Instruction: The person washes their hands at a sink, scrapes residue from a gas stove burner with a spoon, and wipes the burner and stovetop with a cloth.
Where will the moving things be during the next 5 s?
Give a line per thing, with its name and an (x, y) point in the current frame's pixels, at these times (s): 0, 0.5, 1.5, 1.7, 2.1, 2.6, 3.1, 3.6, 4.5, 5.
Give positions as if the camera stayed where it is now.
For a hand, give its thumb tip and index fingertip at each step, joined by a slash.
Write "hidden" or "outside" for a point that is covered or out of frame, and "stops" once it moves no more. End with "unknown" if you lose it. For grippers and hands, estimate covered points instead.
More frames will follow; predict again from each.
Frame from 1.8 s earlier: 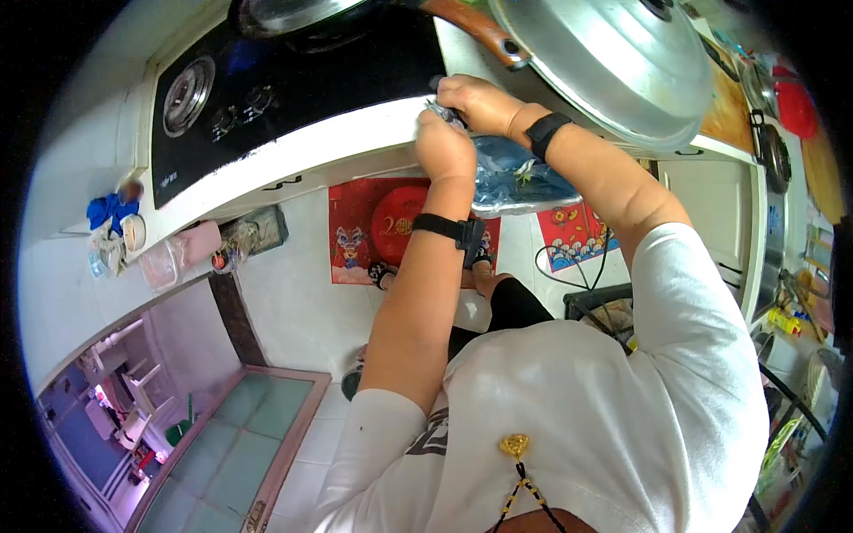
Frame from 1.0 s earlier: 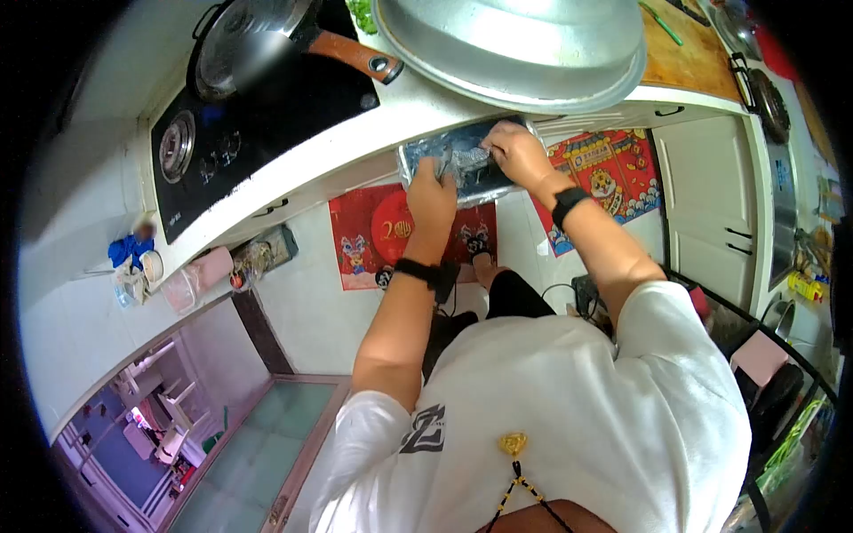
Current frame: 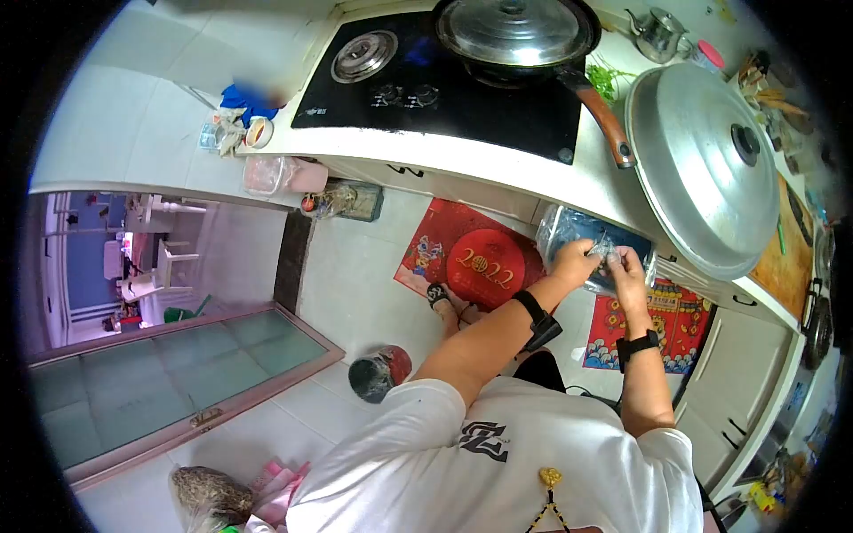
gray cleaning cloth: (602, 251) (522, 206) (335, 121) (367, 119) (464, 129) (599, 181) (614, 263) (561, 218) (363, 63) (368, 67)
small metal spoon: hidden hidden (327, 248) (328, 239) (387, 257) (433, 261) (492, 266) (448, 245) (303, 157) (302, 113)
left hand: (597, 255)/(594, 255) (506, 227)/(511, 211) (334, 250)/(340, 249) (338, 242)/(343, 241) (385, 256)/(390, 255) (459, 273)/(462, 272) (508, 279)/(510, 281) (460, 254)/(460, 265) (313, 162)/(311, 167) (311, 112)/(311, 115)
right hand: (608, 256)/(610, 250) (531, 193)/(532, 187) (338, 139)/(337, 138) (371, 140)/(367, 138) (468, 153)/(463, 149) (598, 200)/(593, 195) (617, 266)/(617, 262) (571, 215)/(578, 212) (367, 56)/(371, 53) (370, 60)/(374, 56)

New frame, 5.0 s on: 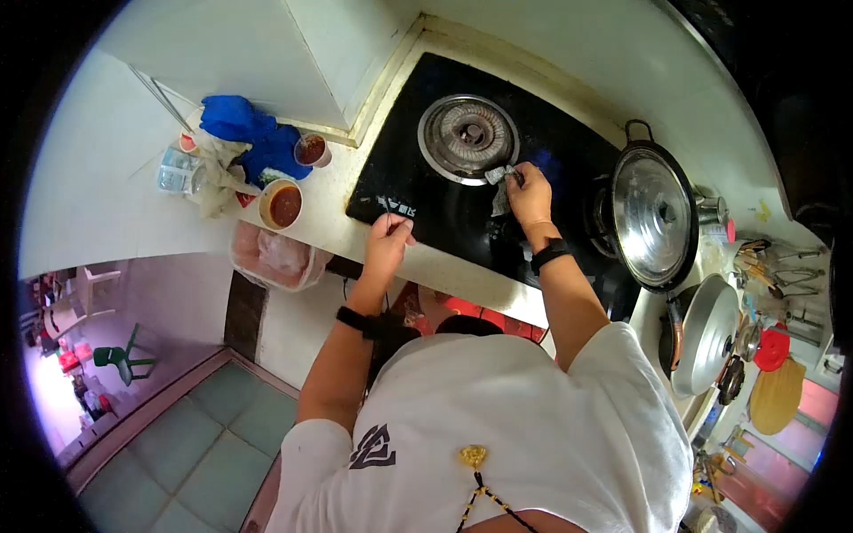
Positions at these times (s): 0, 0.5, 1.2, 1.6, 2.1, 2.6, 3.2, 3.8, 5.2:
gray cleaning cloth: (501, 184) (431, 212) (460, 199) (455, 168) (467, 170) (462, 174) (471, 194) (468, 173) (474, 166)
small metal spoon: (389, 215) (399, 190) (407, 197) (421, 168) hidden hidden (439, 193) (445, 175) (438, 164)
left hand: (409, 221)/(407, 224) (406, 193)/(414, 203) (406, 179)/(422, 188) (436, 175)/(441, 173) (458, 175)/(449, 174) (453, 166)/(450, 176) (451, 191)/(460, 199) (455, 173)/(456, 176) (448, 172)/(450, 166)
right hand: (508, 178)/(513, 172) (428, 220)/(429, 202) (441, 223)/(440, 212) (467, 185)/(468, 171) (478, 190)/(478, 170) (459, 186)/(466, 170) (460, 211)/(466, 195) (474, 190)/(480, 178) (473, 182)/(475, 166)

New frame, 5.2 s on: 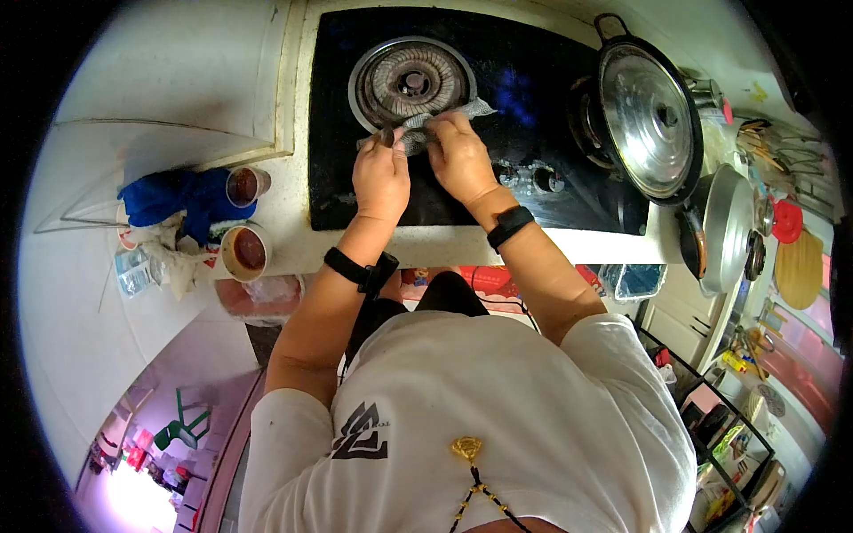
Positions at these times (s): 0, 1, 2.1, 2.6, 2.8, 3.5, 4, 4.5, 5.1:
gray cleaning cloth: (429, 125) (424, 118) (429, 132) (379, 133) (366, 127) (328, 114) (345, 70) (418, 32) (475, 77)
small metal spoon: (386, 139) (413, 145) (385, 159) (349, 164) stops
left hand: (401, 145)/(401, 135) (403, 153)/(402, 141) (397, 166)/(405, 161) (359, 169)/(374, 167) (356, 167)/(371, 166) stops
right hand: (435, 145)/(431, 125) (414, 149)/(405, 136) (449, 140)/(451, 127) (388, 163)/(379, 132) (367, 159)/(361, 123) (368, 119)/(359, 114) (378, 62)/(366, 63) (454, 53)/(442, 50) (463, 109)/(463, 108)

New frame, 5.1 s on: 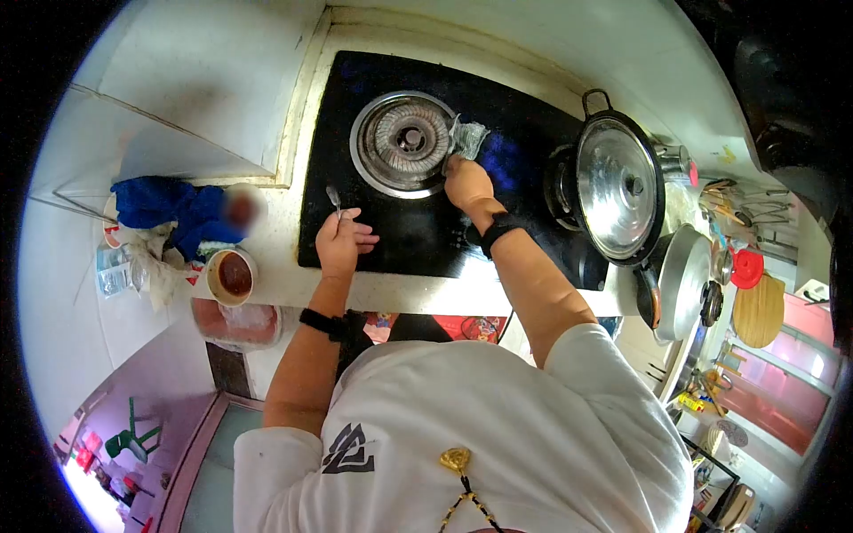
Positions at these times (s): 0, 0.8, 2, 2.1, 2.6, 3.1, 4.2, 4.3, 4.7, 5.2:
gray cleaning cloth: (467, 140) (409, 99) (419, 92) (425, 96) (381, 99) (455, 121) (479, 163) (462, 147) (455, 144) (433, 174)
small metal spoon: (337, 207) (336, 207) (333, 206) (335, 205) (334, 206) (337, 204) (343, 202) (343, 202) (341, 203) (369, 196)
left hand: (347, 213)/(358, 210) (344, 210)/(356, 210) (343, 211)/(354, 209) (344, 211)/(355, 208) (342, 212)/(356, 210) (346, 211)/(358, 211) (349, 211)/(361, 213) (349, 211)/(361, 213) (349, 211)/(361, 213) (376, 207)/(377, 206)
right hand: (452, 169)/(451, 167) (413, 95)/(411, 88) (421, 98)/(424, 79) (427, 100)/(432, 86) (391, 101)/(392, 95) (457, 142)/(455, 132) (497, 176)/(505, 169) (484, 158)/(490, 144) (456, 160)/(458, 146) (435, 190)/(443, 182)

